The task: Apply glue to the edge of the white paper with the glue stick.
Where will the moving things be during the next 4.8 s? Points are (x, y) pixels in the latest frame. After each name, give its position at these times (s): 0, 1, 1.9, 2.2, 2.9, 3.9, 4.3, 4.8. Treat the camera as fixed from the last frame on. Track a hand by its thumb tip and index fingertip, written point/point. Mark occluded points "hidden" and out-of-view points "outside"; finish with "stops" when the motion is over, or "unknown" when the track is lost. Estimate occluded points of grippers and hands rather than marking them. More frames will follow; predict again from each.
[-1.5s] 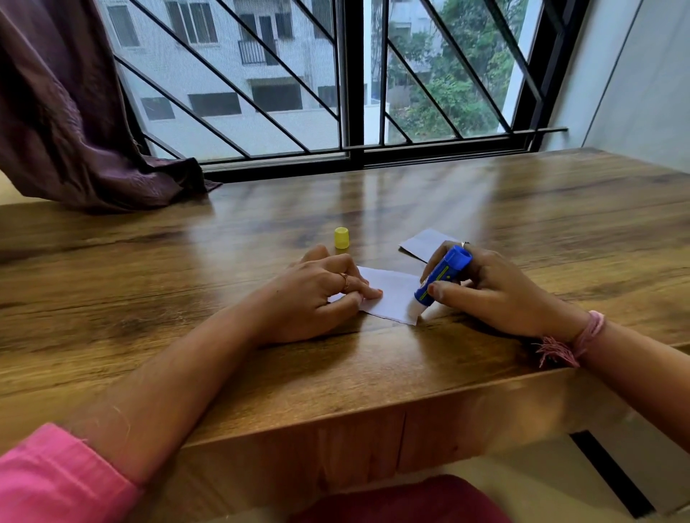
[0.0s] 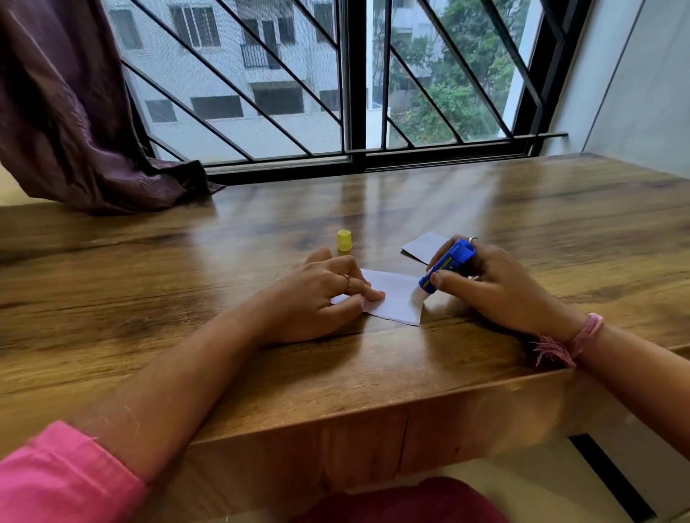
blue glue stick: (445, 269) (470, 242) (427, 249) (427, 252) (428, 258) (428, 262) (426, 270) (426, 272)
plain white paper: (385, 295) (379, 301) (376, 307) stops
right hand: (433, 272)/(430, 278) (459, 236)/(452, 241) (416, 245)/(423, 250) (416, 245)/(423, 251) (415, 254)/(422, 257) (416, 258)/(417, 261) (415, 269)/(415, 270) (414, 275)/(415, 274)

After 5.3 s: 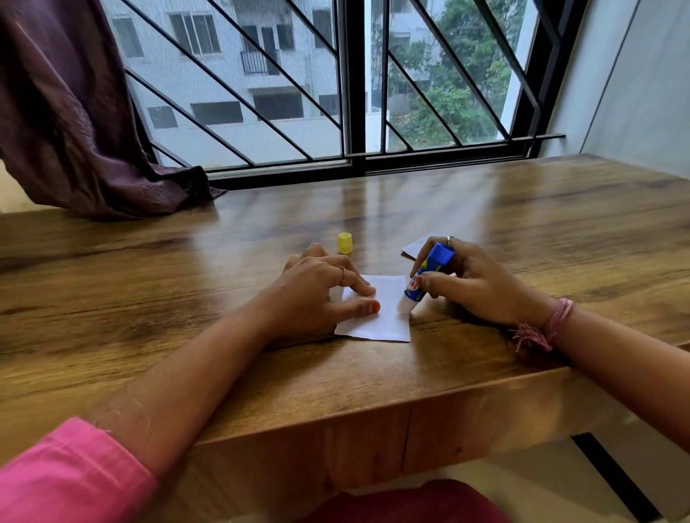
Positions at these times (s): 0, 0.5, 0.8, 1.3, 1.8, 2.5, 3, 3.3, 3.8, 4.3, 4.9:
blue glue stick: (427, 277) (428, 292) (427, 295) (426, 285) (427, 279) (429, 289) (442, 241) (427, 249) (415, 234) (372, 212) (366, 223)
left hand: (379, 302)/(379, 287) (379, 303)/(379, 288) (379, 303)/(379, 288) (379, 302)/(379, 287) (379, 302)/(379, 288) (378, 302)/(378, 288) (378, 302)/(376, 287) (377, 293)/(374, 287) (310, 230)/(308, 248) stops
right hand: (414, 279)/(414, 277) (417, 294)/(413, 289) (416, 297)/(413, 293) (418, 290)/(413, 283) (416, 283)/(414, 278) (419, 292)/(414, 287) (438, 241)/(433, 241) (426, 252)/(432, 238) (415, 242)/(410, 225) (370, 224)/(375, 211) (364, 234)/(369, 213)

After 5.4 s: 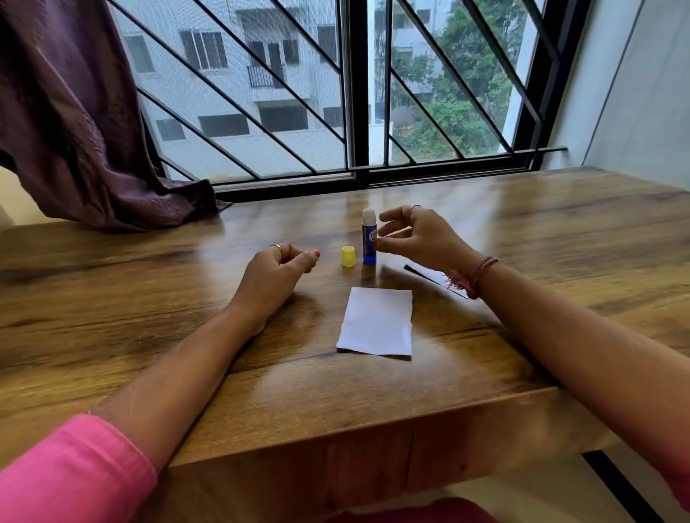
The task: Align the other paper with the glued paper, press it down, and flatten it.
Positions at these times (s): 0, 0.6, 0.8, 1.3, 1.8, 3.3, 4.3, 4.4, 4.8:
plain white paper: (377, 320) (377, 320) (377, 320) (377, 320) (394, 330) (423, 329) (407, 329) stops
paper with gray printed side and white back: (437, 277) (437, 277) (437, 277) (447, 272) (452, 274) (468, 268) (429, 262) (424, 264) (401, 276)
left hand: (315, 247)/(313, 263) (321, 250)/(316, 266) (327, 256)/(321, 264) (333, 302)/(368, 306) (364, 328)/(401, 333) (390, 327)/(424, 323) (354, 292)/(357, 285) (352, 294)/(357, 286) (352, 304)/(359, 296)
right hand: (375, 243)/(381, 220) (456, 271)/(474, 248) (447, 278)/(468, 249) (451, 283)/(472, 251) (456, 287)/(470, 253) (474, 269)/(472, 249) (456, 270)/(449, 262) (455, 270)/(443, 260) (437, 288)/(426, 276)

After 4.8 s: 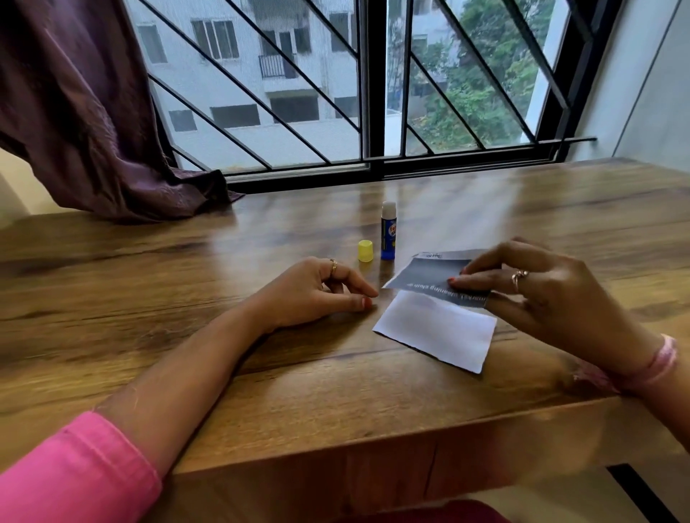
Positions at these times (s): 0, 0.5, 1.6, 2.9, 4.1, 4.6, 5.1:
paper with gray printed side and white back: (440, 278) (439, 306) (436, 313) (435, 317) (434, 318) (436, 319) (434, 325)
left hand: (371, 302)/(378, 293) (375, 308)/(382, 298) (374, 309)/(383, 300) (383, 320)/(383, 305) (385, 323)/(383, 305) stops
right hand: (466, 287)/(454, 274) (469, 318)/(452, 304) (460, 327)/(441, 313) (461, 332)/(441, 321) (456, 333)/(441, 326) (463, 331)/(443, 325) (472, 336)/(448, 334)

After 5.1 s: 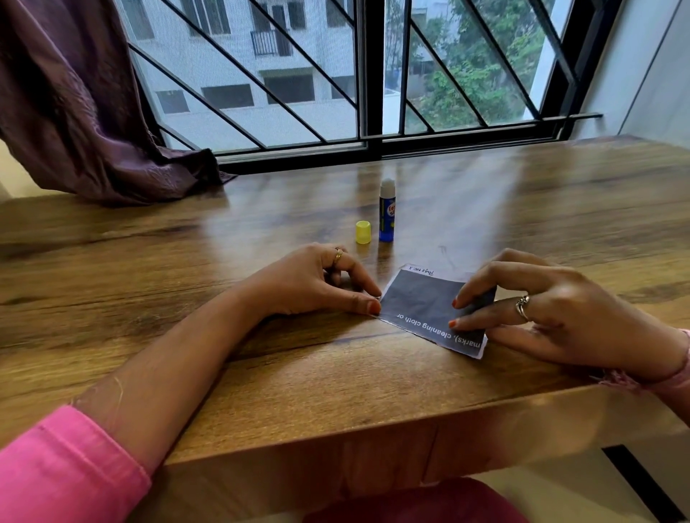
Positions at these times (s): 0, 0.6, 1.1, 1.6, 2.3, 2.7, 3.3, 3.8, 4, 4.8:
paper with gray printed side and white back: (434, 308) (434, 311) (435, 313) (436, 314) (440, 316) (444, 313) (457, 303) (453, 303) (453, 298) (456, 294)
left hand: (383, 309)/(383, 293) (382, 310)/(382, 295) (380, 309)/(380, 296) (381, 310)/(382, 297) (383, 307)/(381, 296) (401, 293)/(415, 281) (448, 379)/(471, 333) (449, 369)/(462, 336) (439, 351)/(457, 326) (423, 333)/(432, 315)
right hand: (474, 320)/(449, 317) (475, 323)/(453, 327) (472, 328)/(453, 330) (481, 326)/(452, 335) (539, 337)/(484, 315) (521, 365)/(465, 343) (517, 369)/(441, 333) (575, 322)/(493, 309) (558, 321)/(488, 315) (546, 329)/(490, 327)

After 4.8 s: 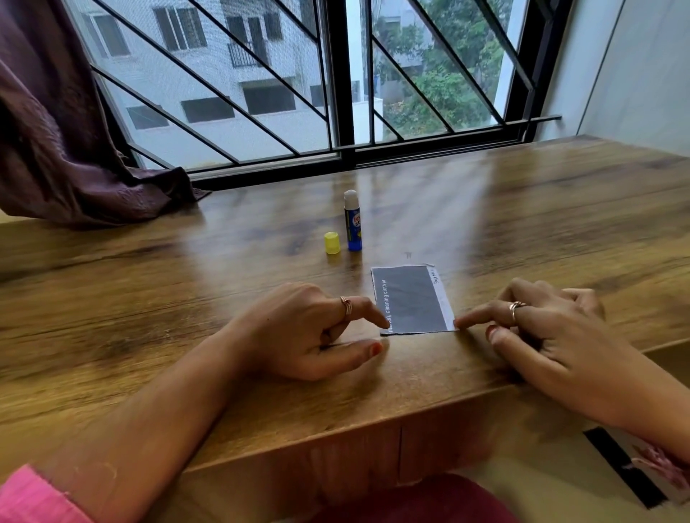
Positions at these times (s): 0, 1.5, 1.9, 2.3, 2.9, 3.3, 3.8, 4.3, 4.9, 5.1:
paper with gray printed side and white back: (412, 300) (402, 300) (402, 300) (401, 298) (387, 306) stops
left hand: (380, 339)/(392, 321) (392, 357)/(400, 334) (391, 357)/(398, 334) (389, 352)/(397, 328) (371, 321)/(369, 294) (390, 364)/(411, 330) (405, 380)/(426, 324) (413, 387)/(432, 324) (420, 386)/(435, 331) (420, 386)/(435, 332)
right hand: (491, 328)/(445, 329) (467, 316)/(412, 301) (490, 282)/(445, 283) (493, 279)/(451, 282) (473, 329)/(417, 338) (465, 329)/(416, 314) (454, 335)/(402, 329) (458, 335)/(405, 331) (462, 309)/(416, 306) (467, 290)/(433, 301)

